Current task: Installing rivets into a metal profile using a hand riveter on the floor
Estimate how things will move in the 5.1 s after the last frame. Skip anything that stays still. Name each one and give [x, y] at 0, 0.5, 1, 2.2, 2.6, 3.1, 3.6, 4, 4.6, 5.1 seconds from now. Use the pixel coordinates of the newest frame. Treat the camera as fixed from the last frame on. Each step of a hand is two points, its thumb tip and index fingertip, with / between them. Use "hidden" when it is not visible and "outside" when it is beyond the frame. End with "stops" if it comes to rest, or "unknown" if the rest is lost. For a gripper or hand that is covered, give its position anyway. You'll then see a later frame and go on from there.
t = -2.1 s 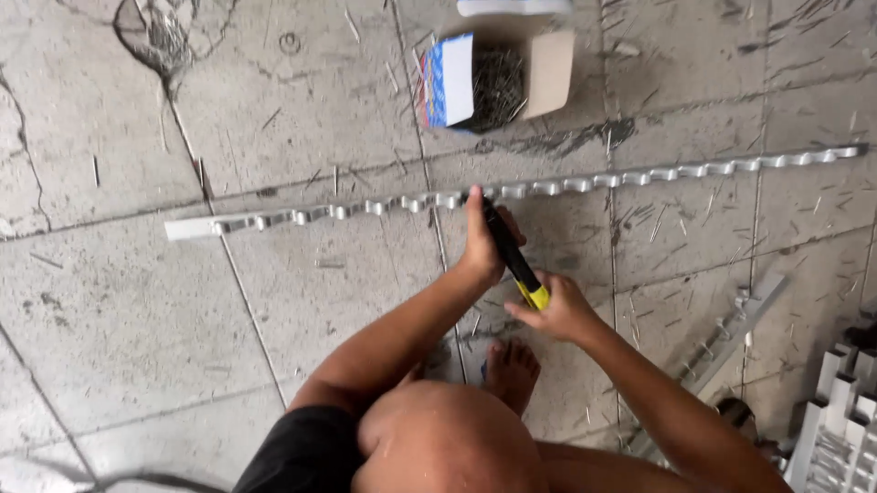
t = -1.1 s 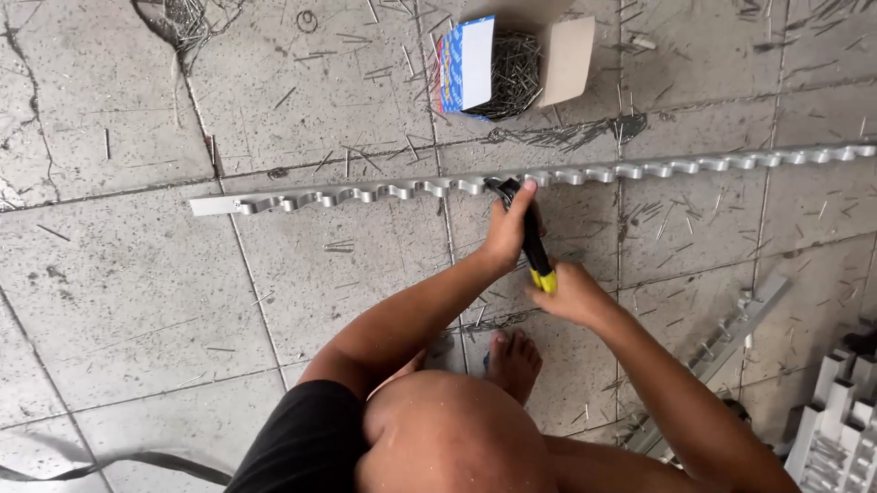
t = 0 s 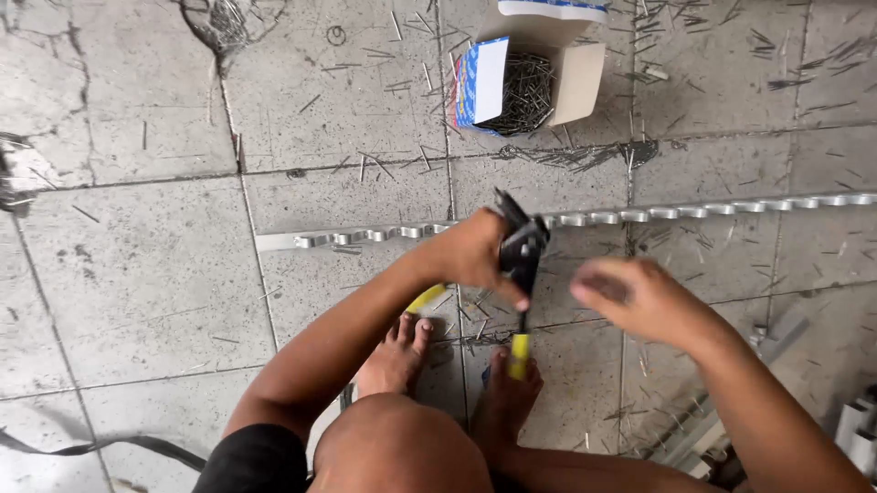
black hand riveter with yellow grips: [521, 267] [427, 310] [423, 334] [456, 304] [468, 300] [485, 299] [543, 263] [549, 258] [547, 252] [543, 253]
long aluminium profile with wavy strip: [610, 216] [585, 195] [618, 203] stops
silver blind rivet: hidden hidden hidden hidden [530, 269] [534, 263] [505, 203] hidden hidden hidden
left hand: [524, 305]/[515, 270] [424, 337]/[418, 303] [391, 358]/[406, 325] [437, 325]/[442, 291] [434, 325]/[456, 286] [451, 326]/[476, 286] [577, 238]/[558, 253] [541, 257]/[525, 256] [558, 206]/[555, 236] [519, 192]/[547, 233]
right hand: [579, 297]/[574, 288] [540, 195]/[535, 169] [481, 112]/[491, 96] [495, 78]/[494, 71] [542, 250]/[530, 248] [541, 250]/[532, 252] [515, 322]/[522, 325] [533, 304]/[547, 316] [537, 296]/[551, 296] [536, 302]/[551, 305]

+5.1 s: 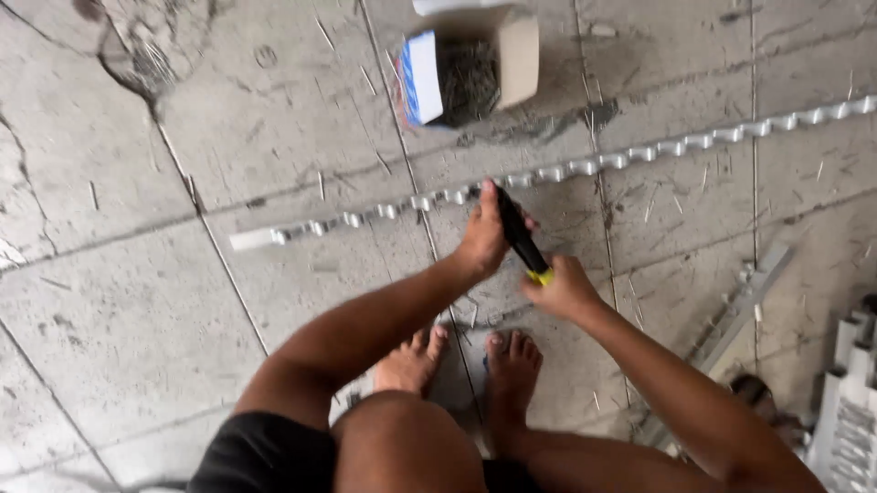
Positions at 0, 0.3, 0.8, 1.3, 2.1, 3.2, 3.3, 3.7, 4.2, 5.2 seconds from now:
black hand riveter with yellow grips: [518, 233] [526, 245] [523, 247] [513, 246] [527, 226] [500, 288] [512, 293] [524, 295] [479, 292] [505, 294]
silver blind rivet: hidden hidden hidden hidden hidden [509, 216] [530, 218] [555, 239] [545, 242] [525, 249]
left hand: [480, 178]/[517, 213] [501, 187]/[520, 229] [500, 190]/[522, 228] [481, 184]/[517, 219] [542, 257]/[526, 227] [482, 318]/[482, 276] [490, 320]/[494, 279] [500, 320]/[513, 282] [465, 317]/[465, 278] [476, 306]/[490, 280]
right hand: [522, 282]/[539, 282] [550, 319]/[560, 304] [552, 326]/[562, 316] [533, 315]/[550, 287] [580, 325]/[600, 333] [519, 221]/[495, 194] [539, 224]/[514, 196] [574, 232]/[553, 222] [605, 245]/[599, 228] [531, 231]/[517, 232]

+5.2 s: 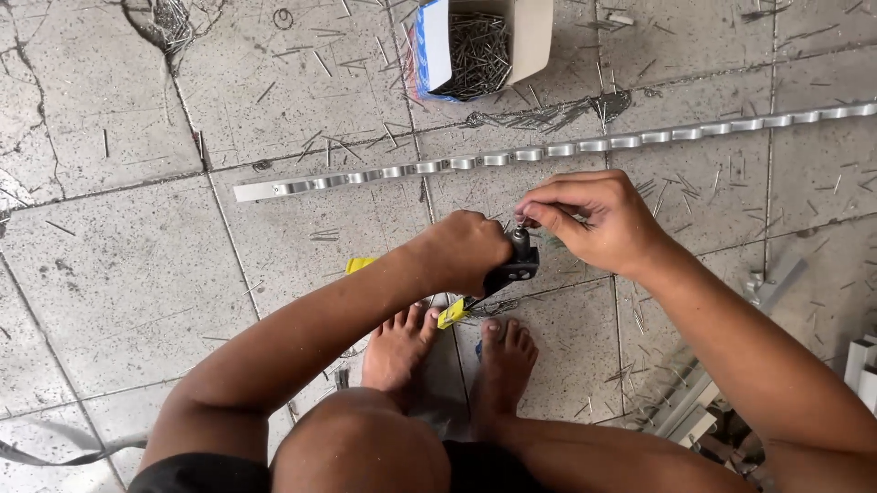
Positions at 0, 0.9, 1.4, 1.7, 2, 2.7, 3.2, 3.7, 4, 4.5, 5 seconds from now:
black hand riveter with yellow grips: [502, 275] [512, 218] [509, 219] [529, 212] [516, 213] [525, 213] [504, 231] [512, 219] [516, 220] [519, 220] [525, 215]
long aluminium profile with wavy strip: [575, 147] [575, 147] [575, 147] [575, 147] [575, 147] [575, 147] [586, 150] [603, 151] stops
silver blind rivet: [522, 222] [439, 164] hidden hidden hidden hidden hidden hidden hidden hidden hidden
left hand: [472, 285]/[488, 260] [537, 180]/[517, 201] [509, 175]/[507, 204] [507, 177]/[517, 219] [495, 165]/[526, 204] [503, 150]/[518, 185] [465, 194]/[508, 212] [467, 170]/[514, 189] [503, 168]/[511, 193] [496, 161]/[506, 180] [507, 152]/[513, 175]
right hand: [530, 204]/[516, 203] [521, 314]/[525, 297] [503, 266]/[524, 279] [533, 262]/[563, 246] [523, 268]/[546, 262] [572, 289]/[587, 287] [543, 300]/[559, 259] [527, 261]/[546, 246] [530, 282]/[550, 276] [528, 266]/[544, 263] [527, 269]/[544, 260]

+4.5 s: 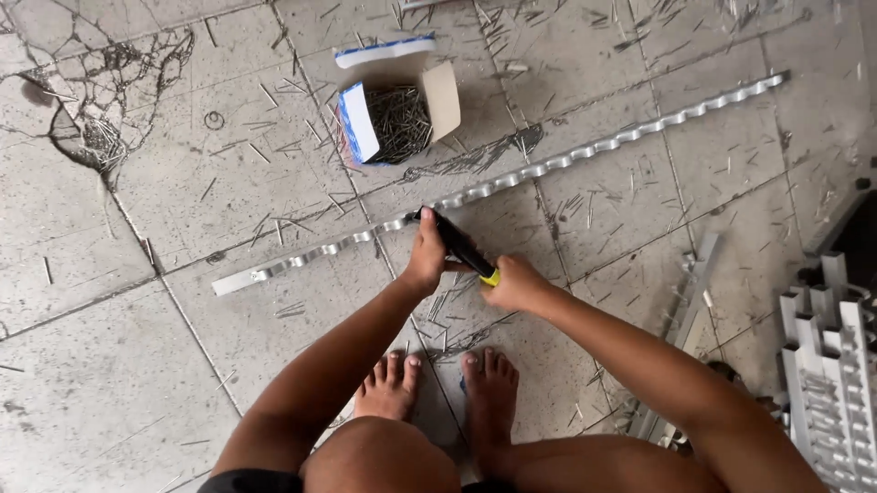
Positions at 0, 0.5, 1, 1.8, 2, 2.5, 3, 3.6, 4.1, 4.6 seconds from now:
black hand riveter with yellow grips: [462, 248] [465, 243] [471, 243] [462, 251] [422, 289] [344, 334] [343, 327] [340, 330] [350, 338] [365, 343]
long aluminium profile with wavy strip: [518, 177] [518, 177] [518, 177] [518, 177] [518, 177] [479, 152] [535, 147] stops
left hand: [425, 202]/[441, 216] [432, 193]/[446, 210] [437, 196]/[460, 214] [482, 293]/[467, 267] [438, 335]/[412, 296] [362, 367]/[328, 342] [369, 349]/[330, 334] [366, 352]/[329, 338] [370, 350]/[347, 341] [383, 366]/[356, 346]
right hand: [481, 288]/[495, 282] [481, 290]/[494, 278] [482, 297]/[500, 285] [523, 332]/[534, 329] [466, 244]/[460, 208] [451, 168]/[437, 157] [379, 173]/[386, 199] [383, 117]/[383, 143] [346, 120]/[346, 100] [345, 126]/[349, 104]

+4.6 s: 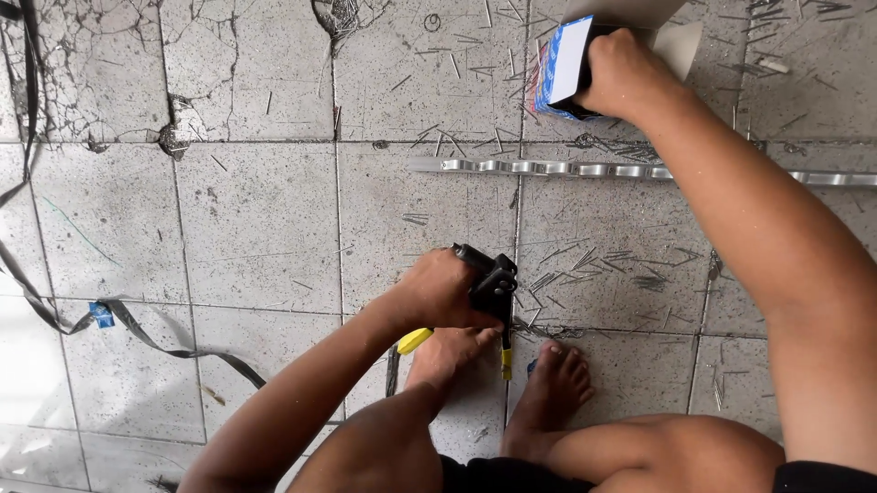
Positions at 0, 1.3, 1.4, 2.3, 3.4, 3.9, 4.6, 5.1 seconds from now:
black hand riveter with yellow grips: [491, 293] [589, 324] [595, 332] [612, 261] [624, 247] [618, 259] [630, 266] [625, 258]
left hand: [495, 322]/[482, 291] [559, 341]/[576, 308] [560, 349]/[584, 313] [639, 229]/[623, 245] [600, 180]/[635, 237] [605, 194]/[644, 245] [622, 202]/[627, 232] [620, 187]/[638, 241]
right hand: [578, 90]/[594, 70] [618, 276]/[602, 240] [624, 288]/[607, 261] [576, 308]/[589, 317] [615, 304]/[653, 287] [625, 342]/[646, 338] [640, 358]/[655, 360] [618, 336]/[636, 327]

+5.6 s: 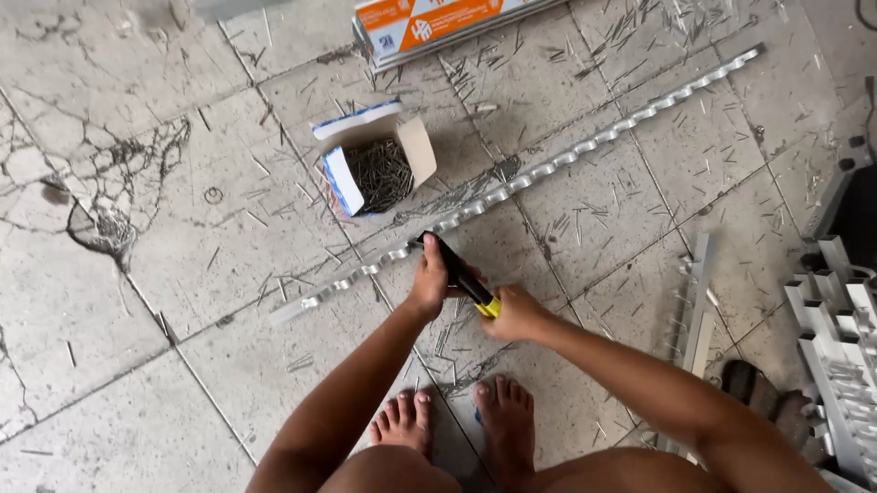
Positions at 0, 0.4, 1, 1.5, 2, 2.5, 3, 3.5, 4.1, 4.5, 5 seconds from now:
black hand riveter with yellow grips: [459, 273] [464, 274] [464, 282] [380, 357] [385, 357] [430, 351] [411, 297] [435, 299] [448, 290] [455, 295] [456, 281]
silver blind rivet: hidden hidden hidden hidden hidden [396, 303] [339, 284] hidden hidden hidden hidden
left hand: [425, 231]/[456, 259] [422, 231]/[465, 263] [469, 262]/[460, 264] [394, 391]/[378, 358] [390, 378]/[374, 364] [423, 384]/[411, 347] [423, 287]/[410, 295] [421, 271]/[428, 284] [421, 265]/[445, 300] [424, 259]/[445, 279] [413, 240]/[439, 258]
right hand: [484, 322]/[493, 312] [476, 331]/[495, 325] [498, 336]/[512, 335] [392, 169]/[384, 169] [364, 182]/[367, 177] [387, 294]/[393, 295] [458, 360]/[458, 349] [448, 337]/[478, 342] [462, 334]/[492, 322] [492, 343]/[511, 323] [508, 334]/[521, 325]

